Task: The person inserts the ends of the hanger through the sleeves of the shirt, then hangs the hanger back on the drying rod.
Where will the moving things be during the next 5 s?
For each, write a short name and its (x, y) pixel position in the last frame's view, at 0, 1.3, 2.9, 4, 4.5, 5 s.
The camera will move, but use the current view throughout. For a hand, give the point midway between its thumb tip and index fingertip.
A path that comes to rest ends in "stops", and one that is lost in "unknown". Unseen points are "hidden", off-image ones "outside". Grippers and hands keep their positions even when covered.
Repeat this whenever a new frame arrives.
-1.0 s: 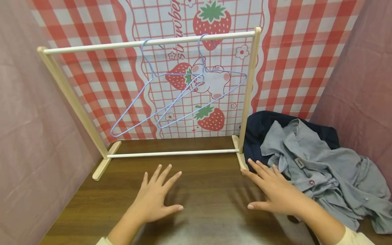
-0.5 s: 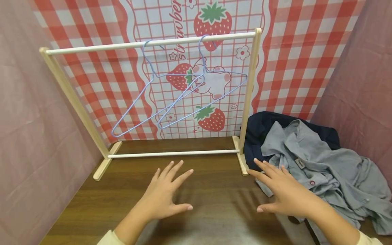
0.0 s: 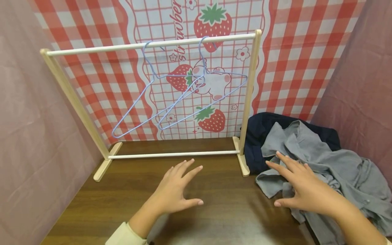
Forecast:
gray button-up shirt: (325, 174) (325, 174) (316, 176) (302, 191) (291, 189) (273, 186)
left hand: (206, 183) (251, 176) (286, 150) (296, 177) (285, 179) (268, 177)
right hand: (271, 182) (322, 177) unknown

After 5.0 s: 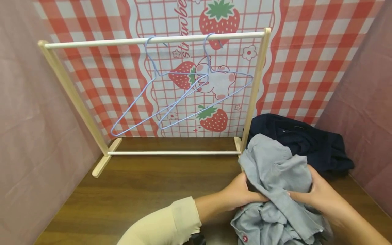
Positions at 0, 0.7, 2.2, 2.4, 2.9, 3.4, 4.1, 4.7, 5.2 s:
gray button-up shirt: (277, 194) (243, 188) (214, 192) (214, 191) (214, 193) (212, 193) (217, 188) (222, 180) (224, 181)
left hand: (271, 183) (235, 175) (202, 165) (202, 165) (183, 160) (188, 156) (182, 150) (181, 154) (194, 171)
right hand: (293, 177) (255, 164) (225, 163) unknown

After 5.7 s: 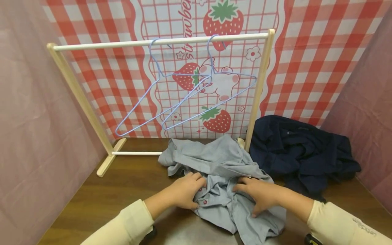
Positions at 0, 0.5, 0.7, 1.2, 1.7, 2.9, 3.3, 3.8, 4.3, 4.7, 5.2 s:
gray button-up shirt: (224, 185) (220, 183) (218, 181) (218, 180) (218, 179) (219, 179) (221, 178) (224, 176) (224, 175) (227, 169) (225, 173)
left hand: (204, 194) (190, 181) (181, 173) (163, 174) (175, 158) (184, 138) (184, 143) (181, 140) (172, 134) (174, 132) (166, 133)
right hand: (244, 201) (242, 195) (244, 188) (246, 183) (246, 173) (251, 158) (261, 137) (272, 134) (280, 129) (295, 100) (286, 113)

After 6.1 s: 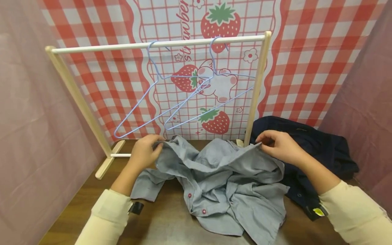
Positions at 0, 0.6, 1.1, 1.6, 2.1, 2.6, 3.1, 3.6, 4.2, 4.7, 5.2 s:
light blue wire hanger: (160, 96) (160, 96) (160, 96) (160, 96) (160, 96) (160, 96) (160, 96) (160, 96) (161, 97) (157, 93) (149, 102)
left hand: (168, 142) (166, 140) (166, 141) (168, 147) (171, 148) (167, 141) (151, 124) (139, 109) (138, 112) (133, 108) (122, 120)
right hand: (261, 144) (253, 152) (263, 143) (263, 131) (269, 119) (270, 119) (271, 122) (270, 122) (271, 124) stops

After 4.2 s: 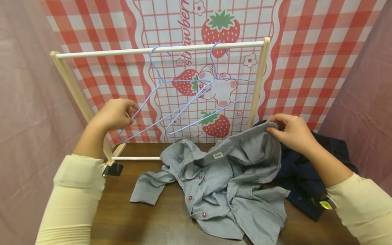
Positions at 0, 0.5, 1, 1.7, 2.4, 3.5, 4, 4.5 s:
light blue wire hanger: (162, 101) (158, 96) (150, 105) (147, 132) (155, 151) (177, 162) (190, 164) (205, 157)
left hand: (140, 115) (135, 111) (124, 123) (119, 148) (129, 167) (143, 173) (160, 176) (174, 177)
right hand: (270, 127) (270, 129) (270, 129) (271, 131) (272, 132) (271, 132) (267, 135) (251, 148)

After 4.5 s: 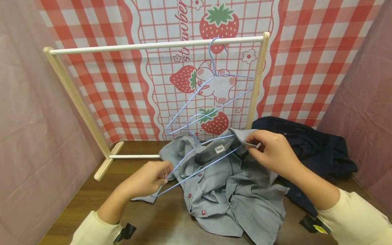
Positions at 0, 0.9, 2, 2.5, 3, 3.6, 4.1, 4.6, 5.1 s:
light blue wire hanger: (203, 154) (219, 153) (225, 151) (230, 153) (237, 154) (237, 153) (237, 151) (235, 150) (232, 155)
left hand: (173, 176) (190, 172) (189, 163) (196, 164) (193, 160) (199, 166) (180, 151) (170, 147) (186, 151)
right hand: (251, 146) (230, 168) (240, 142) (247, 140) (254, 138) (256, 138) (258, 136) (253, 137) (247, 138)

